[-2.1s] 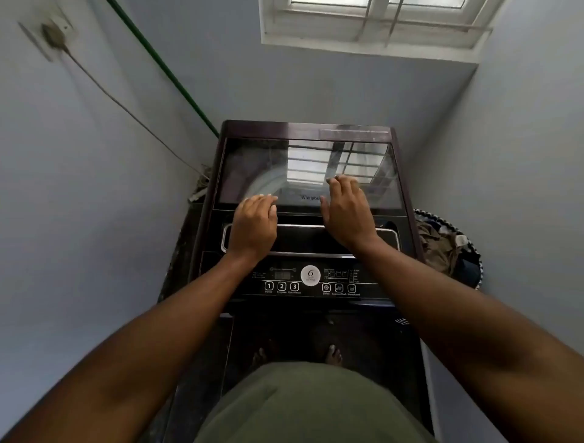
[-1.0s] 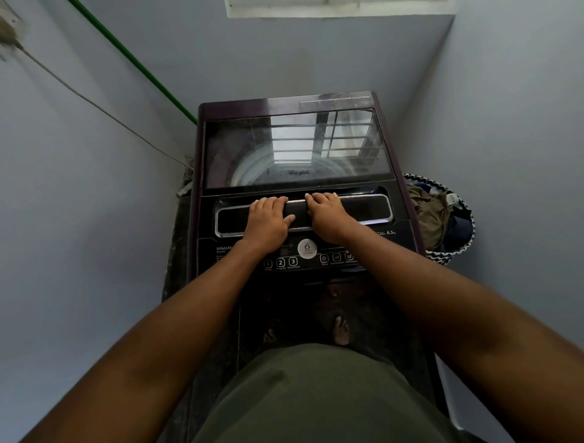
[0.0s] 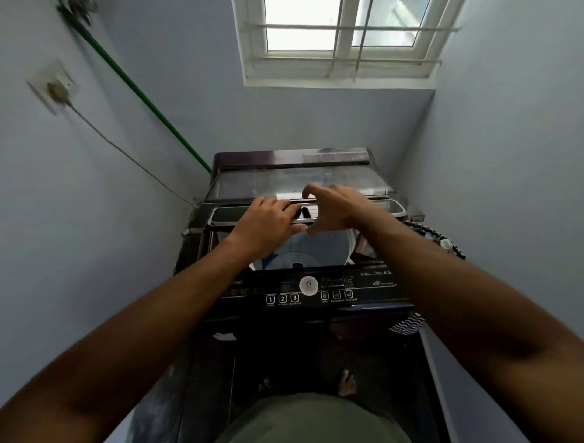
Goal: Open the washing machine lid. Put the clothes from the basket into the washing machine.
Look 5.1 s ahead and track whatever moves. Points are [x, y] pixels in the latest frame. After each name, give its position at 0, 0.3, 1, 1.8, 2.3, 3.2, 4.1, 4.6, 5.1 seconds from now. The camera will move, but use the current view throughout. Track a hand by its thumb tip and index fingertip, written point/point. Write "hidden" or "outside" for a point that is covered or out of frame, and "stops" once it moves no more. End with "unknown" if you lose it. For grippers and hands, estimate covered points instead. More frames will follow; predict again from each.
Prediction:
washing machine lid: [303, 195] [307, 172] [305, 136] [296, 123] [293, 125] [290, 130] [281, 117] stops
left hand: [306, 225]/[297, 203] [301, 170]/[299, 165] [298, 81]/[300, 84] [283, 54]/[293, 29] [285, 56]/[291, 24] [285, 63]/[289, 30] [306, 99]/[311, 89] [377, 158]/[386, 153] [416, 213]/[426, 203]
right hand: [306, 232]/[305, 194] [310, 179]/[306, 155] [320, 109]/[314, 74] [297, 69]/[300, 22] [296, 67]/[298, 21] [296, 69]/[297, 25] [353, 97]/[351, 93] [403, 159]/[405, 157] [444, 219]/[444, 217]

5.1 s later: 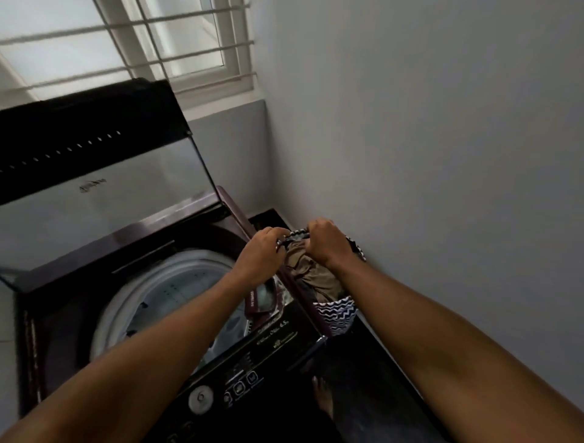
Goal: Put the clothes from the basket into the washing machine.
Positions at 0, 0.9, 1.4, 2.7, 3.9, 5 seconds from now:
brown garment: [312, 271] [318, 268] [315, 268] [237, 222] [202, 319] [202, 319]
left hand: [282, 248]/[288, 232] [312, 249]/[305, 240] [312, 256]/[307, 241] [225, 199]/[214, 174] [157, 281]/[155, 274] [293, 230]/[300, 223]
right hand: [312, 239]/[312, 234] [325, 256]/[323, 254] [312, 267]/[310, 262] [238, 209]/[226, 200] [153, 279]/[158, 279] [315, 230]/[306, 231]

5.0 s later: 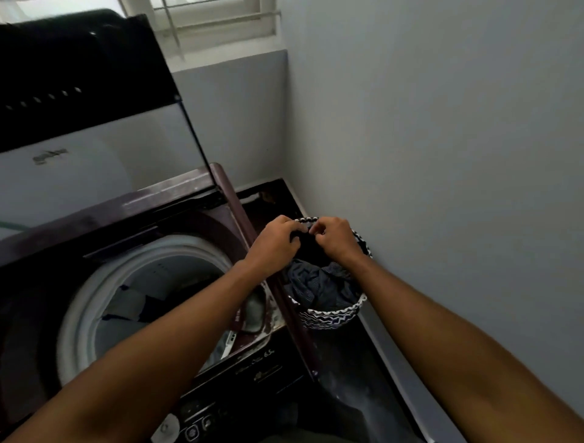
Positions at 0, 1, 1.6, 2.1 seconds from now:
grey striped garment: [321, 283] [335, 282] [341, 241] [302, 239]
left hand: [295, 238]/[305, 230] [338, 262]/[339, 246] [322, 245]/[324, 248] [288, 206]/[279, 200]
right hand: [322, 237]/[312, 236] [347, 275]/[355, 274] [346, 221]/[347, 221] [303, 258]/[300, 260]

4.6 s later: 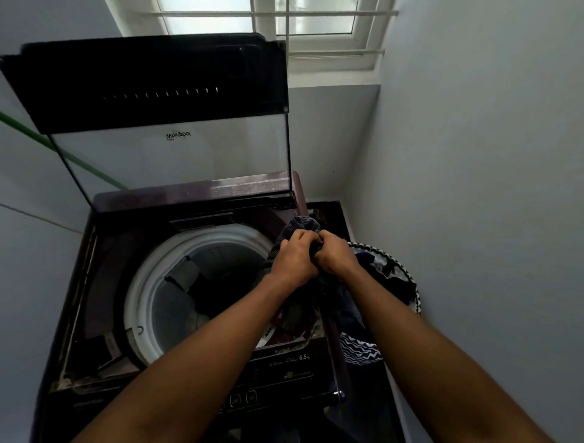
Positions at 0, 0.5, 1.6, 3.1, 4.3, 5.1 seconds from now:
grey striped garment: [308, 256] [237, 271] [237, 306] hidden hidden hidden
black garment: [392, 285] [392, 285] [392, 285] [367, 296] [380, 287] [320, 230]
left hand: [316, 270]/[319, 241] [225, 253]/[231, 227] [237, 278]/[241, 266] [361, 267]/[363, 264] [376, 301]/[371, 258] [314, 244]/[302, 196]
right hand: [315, 255]/[315, 248] [232, 242]/[230, 235] [238, 261]/[249, 252] [376, 289]/[383, 292] [382, 269]/[385, 265] [314, 206]/[300, 202]

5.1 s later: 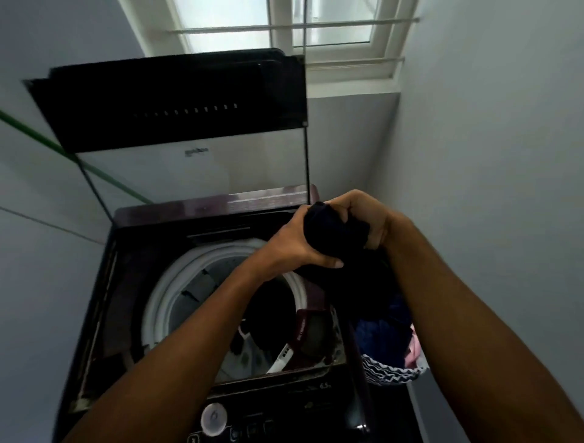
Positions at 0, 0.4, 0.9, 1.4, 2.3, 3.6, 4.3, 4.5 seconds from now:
black garment: [342, 251] [281, 272] [291, 289] [306, 284] [276, 280] [239, 284] stops
navy blue garment: [383, 336] [383, 336] [383, 336] [383, 336] [383, 336] [383, 336] [383, 336] [393, 316]
left hand: [335, 266]/[322, 214] [254, 286]/[249, 235] [244, 318]/[249, 286] [291, 306]/[295, 242] [266, 305]/[253, 250] [293, 268]/[296, 258] [383, 285]/[383, 275] [386, 290]/[380, 276]
right hand: [335, 227]/[320, 221] [256, 254]/[237, 246] [252, 303]/[247, 302] [295, 263]/[337, 223] [261, 266]/[278, 250] [310, 253]/[308, 250] [404, 299]/[404, 295] [400, 306]/[403, 301]

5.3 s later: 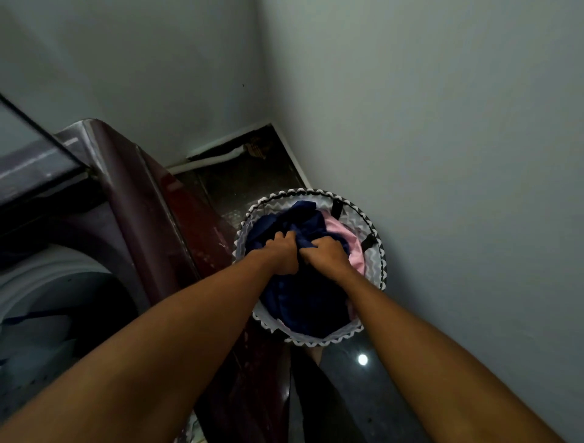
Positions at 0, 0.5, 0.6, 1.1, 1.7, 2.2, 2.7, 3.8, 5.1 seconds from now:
navy blue garment: [301, 269] [278, 296] [245, 311] outside [3, 375] [34, 376] [158, 314] outside [98, 315]
left hand: [294, 270]/[290, 233] [271, 264]/[279, 237] [246, 264]/[261, 228] outside outside [79, 351]/[74, 273] [168, 335]/[166, 210] outside [152, 318]/[129, 211]
right hand: [301, 252]/[308, 261] [280, 223]/[262, 229] [257, 209]/[225, 215] outside outside [85, 264]/[70, 224] [225, 315]/[168, 215] outside [118, 293]/[159, 225]

